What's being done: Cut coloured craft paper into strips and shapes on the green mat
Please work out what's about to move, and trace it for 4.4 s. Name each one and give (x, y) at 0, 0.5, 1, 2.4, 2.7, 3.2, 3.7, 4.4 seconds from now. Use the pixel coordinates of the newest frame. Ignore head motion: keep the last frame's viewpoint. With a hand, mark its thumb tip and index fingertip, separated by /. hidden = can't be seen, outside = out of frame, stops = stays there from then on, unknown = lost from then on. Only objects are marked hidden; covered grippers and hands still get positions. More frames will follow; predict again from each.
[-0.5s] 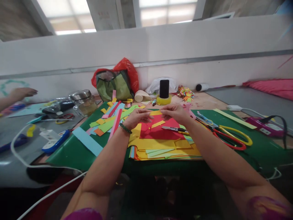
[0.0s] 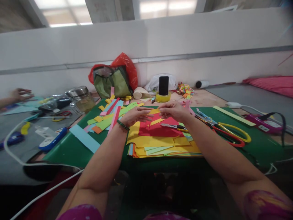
yellow paper strip: (155, 112) (155, 114) (149, 119) (155, 117) (156, 117) (153, 119) (153, 122) (157, 117)
left hand: (152, 112)/(153, 111) (155, 116)/(155, 114) (154, 111)/(155, 120) (158, 117)/(155, 119) (158, 119)/(155, 120) (159, 118)/(156, 121) (158, 121)/(155, 123) (153, 119)/(150, 121)
right hand: (158, 111)/(158, 109) (155, 113)/(156, 112) (156, 116)/(154, 114) (156, 116)/(157, 114) (157, 116)/(157, 115) (154, 118)/(155, 117) (156, 120)/(159, 119) (162, 115)/(165, 114)

